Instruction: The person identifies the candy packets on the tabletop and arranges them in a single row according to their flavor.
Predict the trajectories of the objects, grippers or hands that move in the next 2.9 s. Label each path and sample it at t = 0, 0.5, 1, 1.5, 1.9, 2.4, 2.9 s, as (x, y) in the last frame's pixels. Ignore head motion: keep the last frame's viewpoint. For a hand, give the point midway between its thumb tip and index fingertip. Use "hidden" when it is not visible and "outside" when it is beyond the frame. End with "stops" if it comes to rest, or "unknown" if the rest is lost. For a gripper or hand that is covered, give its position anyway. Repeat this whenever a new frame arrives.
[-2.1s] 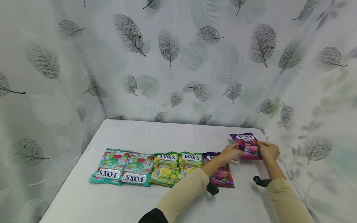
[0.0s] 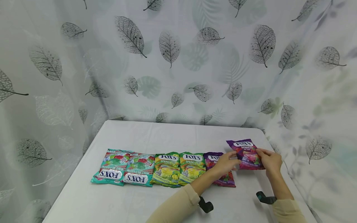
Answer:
purple Fox's berries candy packet: (245, 154) (245, 159) (245, 161) (244, 165) (244, 167) stops
left hand: (241, 157) (241, 161) (240, 164) (239, 166) (239, 168) (240, 169) (236, 167)
right hand: (262, 149) (262, 154) (261, 157) (261, 160) (260, 163) (259, 166) (258, 166)

